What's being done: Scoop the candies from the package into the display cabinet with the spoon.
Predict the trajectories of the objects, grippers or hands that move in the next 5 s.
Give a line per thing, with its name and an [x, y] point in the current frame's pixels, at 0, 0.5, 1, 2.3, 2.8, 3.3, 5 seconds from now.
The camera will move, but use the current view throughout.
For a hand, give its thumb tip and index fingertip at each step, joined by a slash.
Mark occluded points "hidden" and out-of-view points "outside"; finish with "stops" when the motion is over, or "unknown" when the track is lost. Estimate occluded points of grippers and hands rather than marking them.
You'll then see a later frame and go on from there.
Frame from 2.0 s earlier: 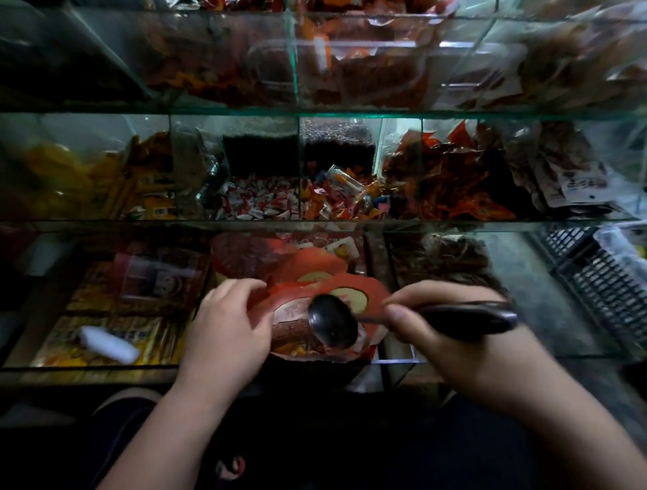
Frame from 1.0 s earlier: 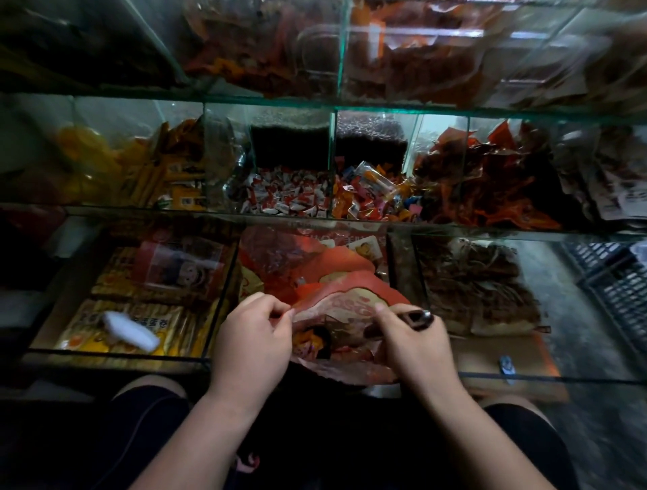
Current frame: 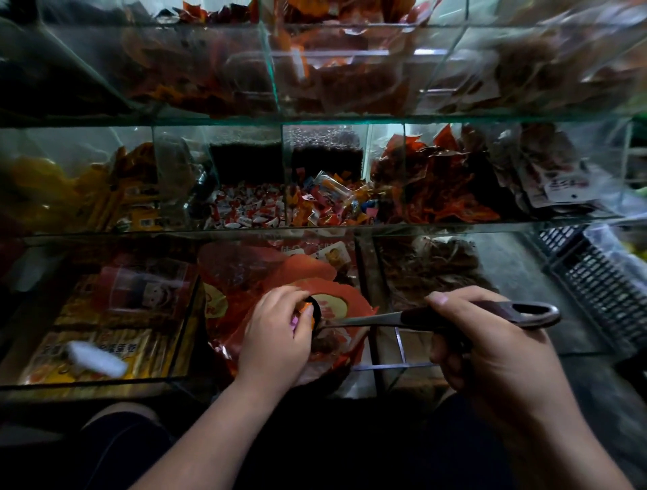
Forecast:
metal spoon with black handle: [414, 318] [440, 245] [356, 206] [306, 342] [336, 319] [375, 306] hidden
open red candy bag: [329, 331] [329, 331] [329, 331] [286, 330] [290, 329] [306, 326] [314, 325]
left hand: [307, 306]/[306, 293] [324, 216]/[321, 201] [296, 227]/[286, 204] [252, 323]/[249, 332] [242, 308]/[238, 321] [242, 295]/[249, 284] [254, 288]/[250, 309]
right hand: [432, 292]/[435, 318] [465, 231]/[455, 242] [351, 217]/[349, 215] [297, 343]/[305, 344] [345, 291]/[343, 310] [417, 265]/[403, 286] unknown

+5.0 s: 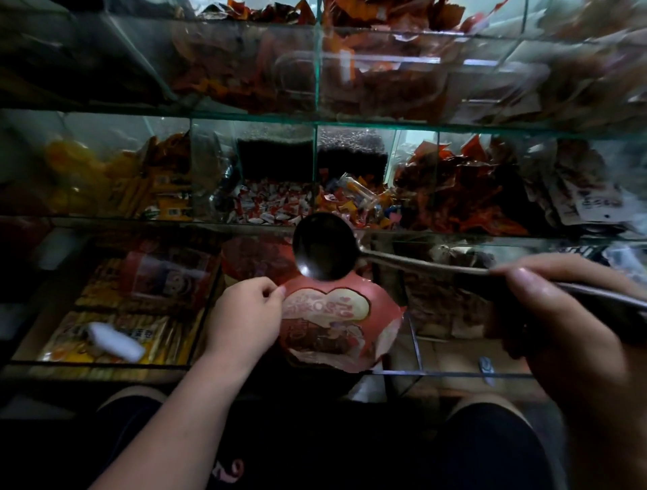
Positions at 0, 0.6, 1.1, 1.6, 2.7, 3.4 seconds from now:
metal spoon with black handle: hidden [394, 325] [363, 358] [362, 323] [355, 330] [411, 330]
open red candy bag: [339, 325] [340, 311] [351, 321] [345, 309] [347, 311] [353, 326]
scoop of colorful wrapped candies: hidden hidden hidden hidden [331, 326] [317, 327]
left hand: [280, 283]/[275, 305] [284, 323]/[282, 338] [300, 313]/[290, 337] [304, 320]/[301, 336] [299, 315]/[297, 337] [290, 306]/[289, 307]

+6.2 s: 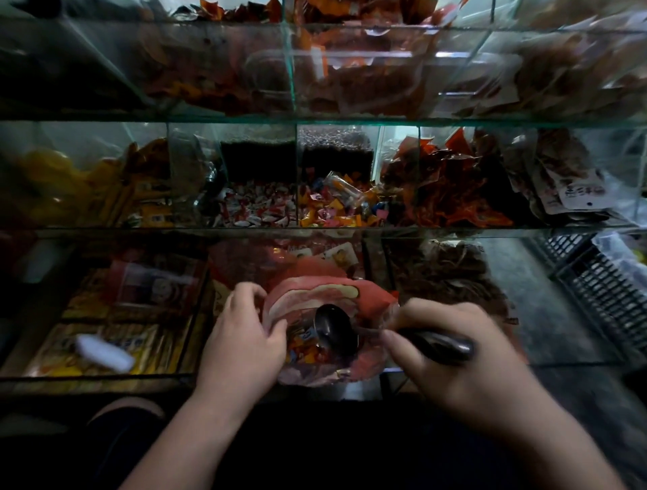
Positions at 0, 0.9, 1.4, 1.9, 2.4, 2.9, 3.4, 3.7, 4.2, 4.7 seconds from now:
metal spoon with black handle: [382, 337] [333, 336] [345, 334] [406, 309] [416, 310] [435, 307] [467, 255] [406, 210] [418, 226] [424, 297]
open red candy bag: [326, 329] [308, 341] [303, 336] [343, 299] [363, 304] [371, 294] [365, 295] [365, 295] [366, 300] [351, 298]
scoop of colorful wrapped candies: hidden hidden [270, 342] [333, 299] [334, 301] [344, 287] [359, 227] [341, 184] hidden hidden
left hand: [286, 315]/[266, 295] [259, 315]/[269, 336] [238, 319]/[240, 343] [303, 303]/[301, 321] [308, 306]/[296, 326] [352, 286]/[320, 261] [357, 224]/[351, 194] [328, 190]/[311, 172] [308, 309]/[321, 280] [309, 324]/[293, 249]
right hand: [379, 337]/[392, 342] [331, 319]/[333, 331] [354, 314]/[353, 330] [435, 287]/[424, 302] [451, 288]/[443, 305] [470, 289]/[463, 301] [513, 241]/[510, 255] [432, 199]/[423, 212] [436, 237]/[429, 240] [438, 297]/[434, 308]

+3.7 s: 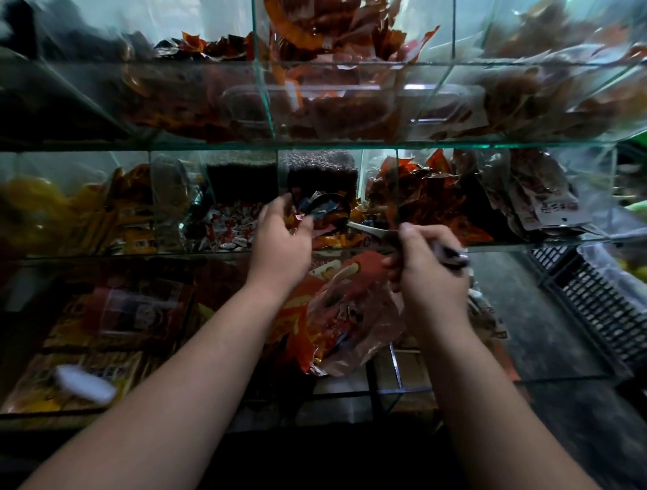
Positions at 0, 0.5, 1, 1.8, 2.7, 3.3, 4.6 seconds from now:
metal spoon with black handle: [382, 233] [388, 255] [394, 327] [358, 341] [345, 332] [398, 337] [466, 322]
open red candy bag: [346, 315] [349, 323] [335, 320] [330, 328] [332, 341] [342, 344] [348, 337]
scoop of colorful wrapped candies: hidden hidden hidden hidden hidden [319, 341] [338, 313]
left hand: [308, 214]/[292, 196] [291, 333]/[305, 303] [293, 349]/[276, 272] [326, 376]/[288, 298] [330, 378]/[290, 300] [306, 343]/[301, 278] [349, 304]/[331, 279]
right hand: [408, 223]/[399, 235] [405, 265]/[399, 268] [407, 327]/[405, 337] [351, 351]/[349, 342] [350, 319]/[344, 328] [423, 305]/[406, 331] [514, 294]/[514, 326]

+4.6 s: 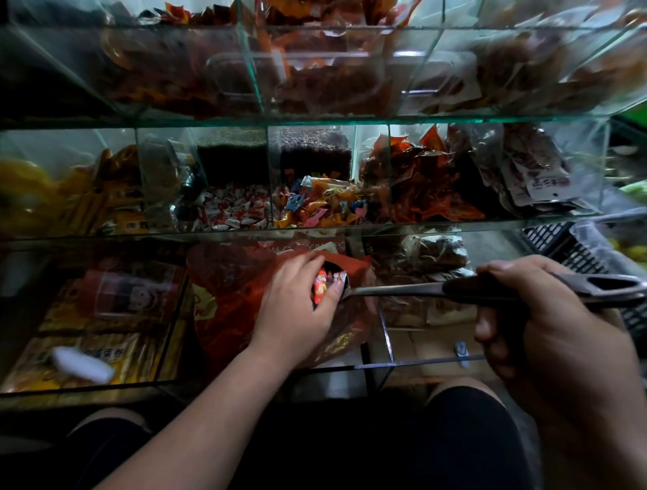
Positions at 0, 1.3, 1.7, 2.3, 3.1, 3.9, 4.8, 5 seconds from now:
metal spoon with black handle: [450, 289] hidden [380, 335] [322, 326] [335, 325] [407, 303] [450, 282] [423, 244]
open red candy bag: [339, 311] hidden [325, 326] [307, 329] [310, 333] [331, 322] [338, 322] [338, 322]
scoop of colorful wrapped candies: hidden hidden hidden hidden [279, 336] [294, 309] [327, 262] [327, 208]

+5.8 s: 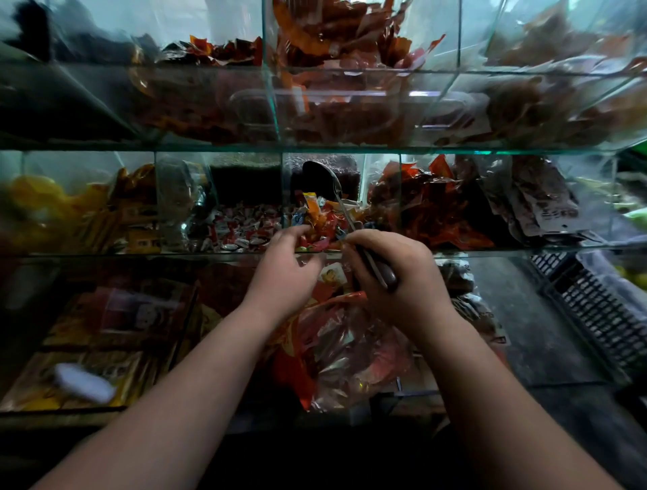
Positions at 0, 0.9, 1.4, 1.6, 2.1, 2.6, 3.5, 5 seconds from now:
metal spoon with black handle: [351, 222] [367, 358] [326, 349] [319, 366] [323, 351] [340, 344] [437, 348] [339, 236]
open red candy bag: [342, 351] [334, 350] [322, 344] [323, 348] [321, 339] [316, 356] [335, 353] [335, 353]
scoop of colorful wrapped candies: hidden hidden hidden hidden hidden [282, 359] [337, 338] [305, 218]
left hand: [327, 248]/[309, 223] [293, 356]/[276, 327] [280, 369]/[254, 313] [278, 369]/[254, 312] [283, 366]/[262, 314] [265, 370]/[251, 314] [345, 338]/[327, 320] [308, 256]/[294, 230]
right hand: [351, 249]/[347, 242] [361, 366]/[363, 361] [317, 363]/[317, 353] [314, 376]/[315, 371] [315, 360]/[316, 356] [350, 323]/[342, 336] [469, 326]/[457, 342] [338, 262]/[335, 257]

